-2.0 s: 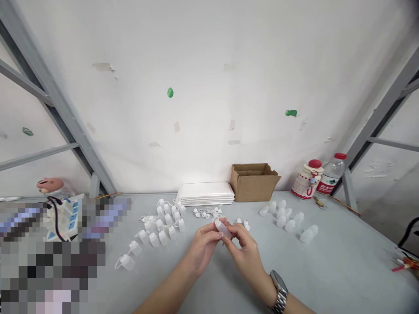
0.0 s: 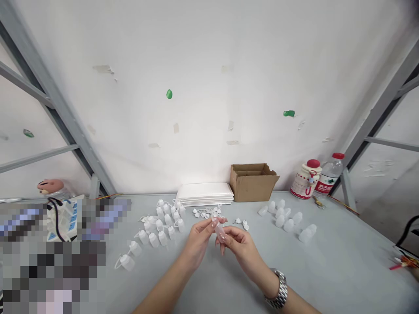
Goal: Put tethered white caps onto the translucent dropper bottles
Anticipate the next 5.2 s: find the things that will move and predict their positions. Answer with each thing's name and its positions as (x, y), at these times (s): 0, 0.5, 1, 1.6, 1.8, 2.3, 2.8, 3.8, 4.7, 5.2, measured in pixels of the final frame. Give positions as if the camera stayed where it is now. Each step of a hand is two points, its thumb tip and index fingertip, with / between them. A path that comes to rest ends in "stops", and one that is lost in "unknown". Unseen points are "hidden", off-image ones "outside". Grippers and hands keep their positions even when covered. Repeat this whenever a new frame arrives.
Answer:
translucent dropper bottle: (220, 231) (225, 226) (221, 238) (254, 212) (250, 220) (244, 226) (246, 221) (228, 233) (238, 220) (228, 222)
small white cap: (246, 227) (246, 227) (246, 227) (246, 227) (246, 227) (245, 227) (244, 227) (220, 233) (220, 252) (212, 219)
left hand: (216, 219)/(224, 221) (212, 216)/(221, 214) (217, 222)/(225, 227) (213, 215)/(217, 214) (214, 217)/(216, 217) (213, 219)/(216, 218) (213, 220)/(217, 219) (218, 225)/(220, 225) (223, 258)/(230, 256) (212, 217)/(212, 216)
right hand: (222, 233)/(217, 239) (230, 227)/(221, 235) (225, 240)/(216, 244) (249, 216)/(249, 216) (250, 225)/(251, 226) (252, 239)/(248, 235) (245, 229)/(248, 225) (221, 235)/(224, 236) (231, 218)/(229, 218) (228, 226)/(224, 214)

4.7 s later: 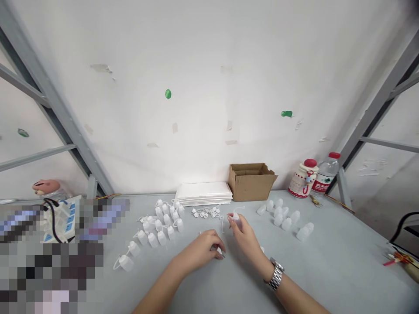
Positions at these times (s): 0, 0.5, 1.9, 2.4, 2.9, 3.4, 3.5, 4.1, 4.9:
translucent dropper bottle: (236, 219) (227, 221) (220, 227) (221, 232) (219, 232) (223, 229) (224, 229) (222, 225) (220, 226)
small white cap: (219, 251) (211, 218) (213, 219) (211, 221) (213, 220) (217, 220) (217, 220) (213, 221) (211, 222)
left hand: (222, 257)/(229, 255) (211, 216)/(210, 216) (214, 219)/(214, 216) (215, 221)/(212, 222) (214, 218)/(213, 218) (219, 224)/(219, 220) (219, 227)/(220, 226) (219, 226)/(219, 217) (214, 220)/(212, 216)
right hand: (230, 217)/(228, 217) (226, 225)/(223, 213) (218, 231)/(217, 230) (221, 234)/(218, 229) (219, 229)/(219, 237) (225, 225)/(221, 235) (225, 225)/(222, 234) (227, 220)/(225, 234) (220, 229)/(219, 230)

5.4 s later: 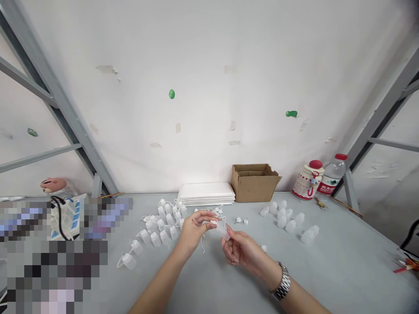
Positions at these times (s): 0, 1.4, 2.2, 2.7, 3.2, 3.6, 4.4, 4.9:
translucent dropper bottle: (223, 230) (222, 230) (221, 231) (222, 231) (222, 231) (222, 231) (221, 231) (217, 239)
left hand: (217, 223)/(214, 216) (206, 210)/(213, 212) (209, 210)/(217, 216) (209, 211)/(217, 217) (209, 211)/(217, 216) (209, 211)/(217, 217) (211, 213)/(220, 218) (213, 216)/(222, 218)
right hand: (226, 226)/(222, 245) (225, 229)/(220, 234) (225, 229)/(219, 234) (225, 230)/(221, 238) (225, 229)/(221, 238) (225, 230)/(221, 237) (225, 229)/(221, 239) (219, 240)/(216, 242)

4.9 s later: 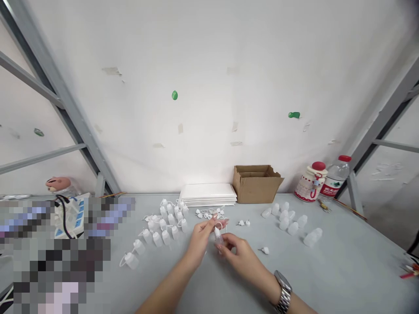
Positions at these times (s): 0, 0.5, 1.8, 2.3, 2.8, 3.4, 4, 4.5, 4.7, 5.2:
translucent dropper bottle: (219, 240) (197, 216) (191, 216) stops
translucent dropper bottle: (310, 239) (310, 239) (310, 239) (310, 239) (312, 239) (276, 238) (230, 219) (222, 229) (221, 230) (225, 229)
small white cap: (217, 231) (196, 212) (191, 213) stops
small white cap: (265, 250) (265, 250) (234, 236) (228, 230) (228, 230) (228, 230) (228, 230) hidden hidden hidden
thin white tether strap: hidden hidden hidden hidden hidden (214, 221) (208, 213) (216, 219) (216, 221) (226, 223)
left hand: (215, 217)/(223, 219) (234, 258)/(247, 243) (205, 246)/(206, 239) (208, 225)/(215, 219) (209, 224)/(213, 221) (212, 228)/(218, 225) (211, 215)/(212, 216) (215, 218)/(215, 217) (216, 220)/(217, 219) (222, 224)/(225, 218)
right hand: (220, 241)/(217, 243) (196, 220)/(199, 225) (239, 237)/(234, 241) (297, 238)/(298, 234) (307, 238)/(314, 237) (273, 241)/(275, 238) (228, 222)/(227, 220) (221, 233)/(219, 229) (221, 234)/(218, 228) (223, 230)/(224, 229)

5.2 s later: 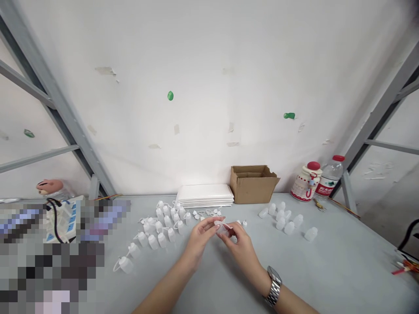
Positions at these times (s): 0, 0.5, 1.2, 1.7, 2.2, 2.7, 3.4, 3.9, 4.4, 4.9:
thin white tether strap: (223, 224) (216, 223) (215, 220) (215, 217) (218, 218) (213, 215) (212, 219) (215, 226) (216, 225) (217, 217)
left hand: (219, 225)/(222, 218) (214, 228)/(221, 223) (212, 224)/(223, 223) (214, 225)/(224, 222) (214, 226)/(225, 224) (213, 225)/(226, 222) (217, 229)/(226, 222) (216, 228)/(227, 223) (217, 232)/(226, 229) (214, 226)/(226, 225)
right hand: (220, 231)/(221, 230) (215, 236)/(215, 236) (217, 236)/(215, 239) (219, 235)/(217, 241) (221, 242)/(218, 241) (221, 236)/(219, 242) (218, 236)/(216, 237) (219, 237)/(217, 236) (217, 239)/(215, 241) (224, 237)/(218, 243)

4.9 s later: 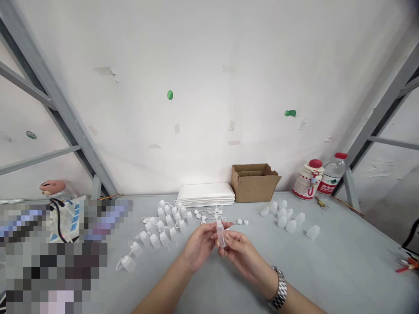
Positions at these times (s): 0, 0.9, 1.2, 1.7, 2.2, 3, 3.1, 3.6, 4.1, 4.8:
translucent dropper bottle: (221, 235) (249, 205) (254, 203) (224, 224) (225, 228) (221, 225) (215, 218) (208, 212) (214, 215) (221, 224)
small white cap: hidden (227, 230) (220, 227) (214, 216) (215, 219) (215, 222) (210, 217) (204, 221) (203, 222) (212, 219)
thin white tether strap: (218, 216) (251, 187) (255, 186) (217, 212) (215, 214) (210, 217) (203, 212) (200, 209) (203, 212) (214, 216)
left hand: (215, 225)/(227, 224) (228, 238)/(231, 223) (215, 234)/(226, 230) (209, 213)/(214, 212) (210, 215)/(215, 215) (216, 219)/(217, 216) (210, 215)/(211, 213) (200, 211)/(202, 208) (203, 212)/(206, 210) (214, 219)/(214, 220)
right hand: (225, 235)/(219, 242) (250, 207)/(249, 208) (254, 205)/(252, 205) (225, 229)/(227, 227) (225, 233)/(226, 230) (225, 228)/(222, 229) (222, 224)/(216, 224) (215, 219)/(207, 215) (213, 218)/(212, 216) (224, 231)/(221, 226)

